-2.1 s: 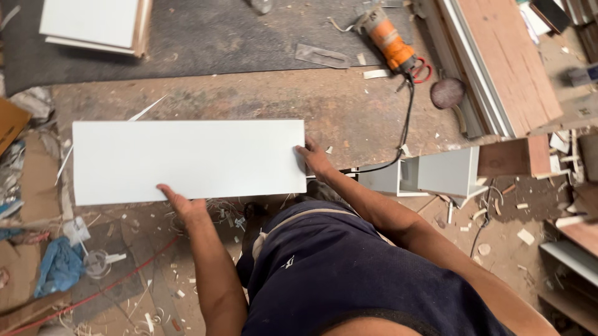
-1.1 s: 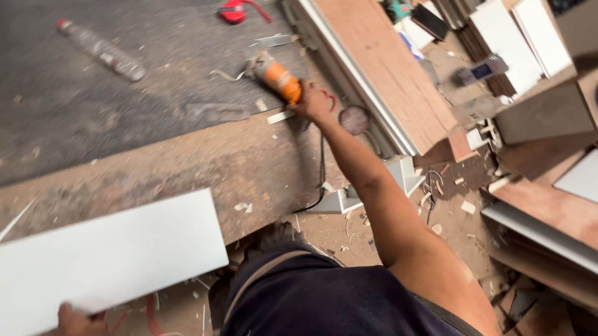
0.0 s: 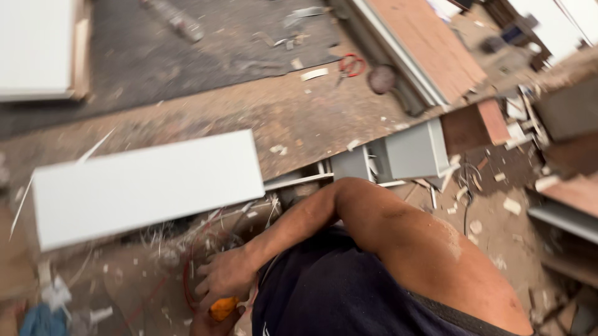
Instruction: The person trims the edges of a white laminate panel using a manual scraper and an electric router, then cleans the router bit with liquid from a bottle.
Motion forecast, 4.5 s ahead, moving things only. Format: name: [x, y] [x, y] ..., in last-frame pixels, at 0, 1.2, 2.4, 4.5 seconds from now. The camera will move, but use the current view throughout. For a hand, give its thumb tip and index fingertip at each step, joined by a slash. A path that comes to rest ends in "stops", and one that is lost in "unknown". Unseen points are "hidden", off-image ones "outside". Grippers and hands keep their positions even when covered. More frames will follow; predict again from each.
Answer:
orange electric trim router: [224, 304] outside outside outside
left hand: [243, 308]/[228, 283] outside outside outside
right hand: [242, 305]/[201, 313] outside outside [53, 288]/[33, 268]

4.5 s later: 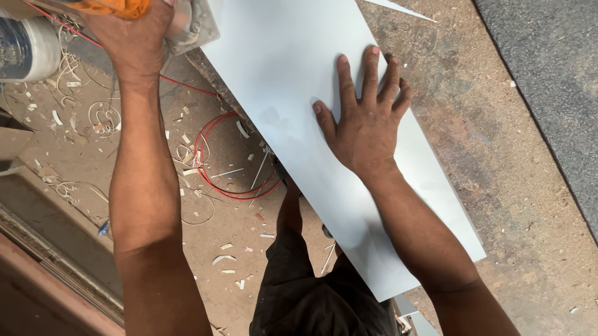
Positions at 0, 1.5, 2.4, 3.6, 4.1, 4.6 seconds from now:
orange electric trim router: [131, 7] [149, 31] [261, 151] [361, 317] outside [237, 286]
left hand: outside [189, 27]/[139, 10] [300, 158]/[289, 140] [379, 320]/[363, 286] outside [251, 288]/[252, 263]

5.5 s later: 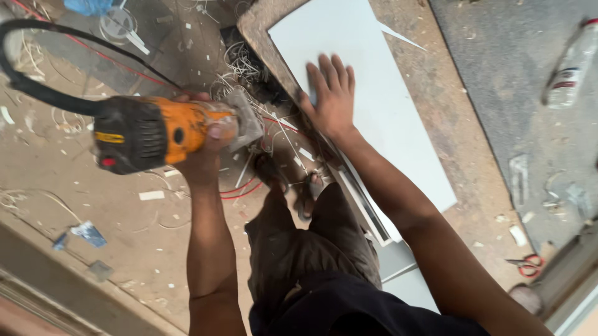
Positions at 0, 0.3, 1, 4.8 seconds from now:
white laminate panel: [366, 112] [360, 110] [366, 96] [375, 27]
orange electric trim router: [178, 129] [205, 117] [142, 50] outside
left hand: [216, 127]/[178, 98] [248, 115]/[210, 86] [185, 42]/[138, 11] outside
right hand: [303, 93]/[312, 62] [286, 75]/[294, 39] [338, 31]/[366, 5] unknown

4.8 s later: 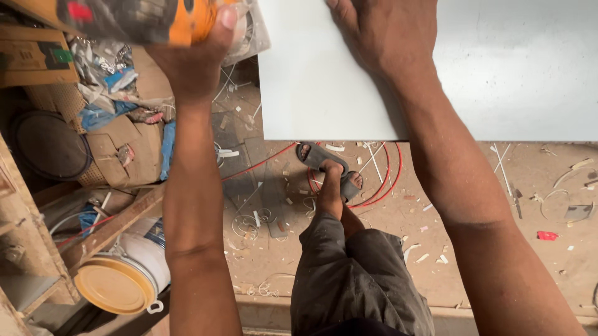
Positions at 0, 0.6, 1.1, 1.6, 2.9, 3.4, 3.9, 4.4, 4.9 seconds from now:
white laminate panel: [453, 61] [453, 61] [453, 61] [453, 61] [453, 61] [453, 61] [445, 57] [470, 66] [454, 51]
orange electric trim router: [173, 19] outside outside outside [211, 9] [263, 177] [193, 207] [196, 199] [205, 207]
left hand: [221, 26]/outside outside outside outside [267, 20]/outside [228, 173]/[199, 159] [238, 185]/[222, 164] [210, 198]/[186, 183] [219, 204]/[199, 189]

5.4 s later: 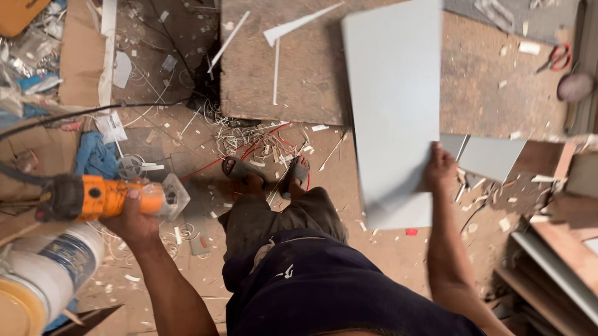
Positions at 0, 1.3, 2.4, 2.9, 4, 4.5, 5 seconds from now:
white laminate panel: [394, 112] [295, 33] outside outside outside outside [301, 2]
orange electric trim router: [112, 198] outside outside outside outside [137, 55] [128, 108]
left hand: [135, 193]/[104, 181] outside outside outside outside [182, 64]/[152, 25] [152, 109]/[146, 96]
right hand: [437, 143]/[432, 160] [248, 8]/outside outside outside unknown

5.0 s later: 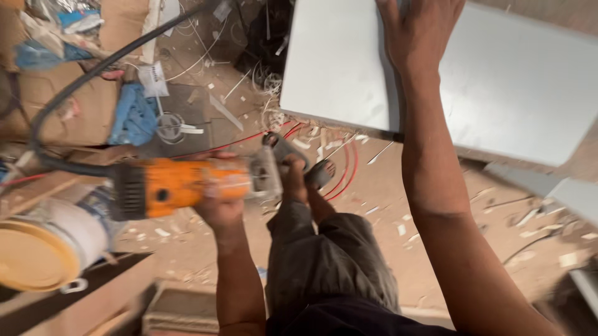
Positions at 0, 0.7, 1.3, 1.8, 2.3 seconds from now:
white laminate panel: [439, 75] [365, 111] [343, 102] [333, 83] [333, 83]
orange electric trim router: [192, 184] [160, 201] [163, 120] [167, 117] [161, 128]
left hand: [220, 187]/[210, 162] [168, 204]/[159, 174] [197, 99]/[169, 102] [200, 94]/[157, 97] [205, 104]/[158, 104]
right hand: [387, 6]/outside [353, 37]/[358, 11] [322, 36]/[322, 11] [319, 28]/[321, 6] [315, 21]/outside

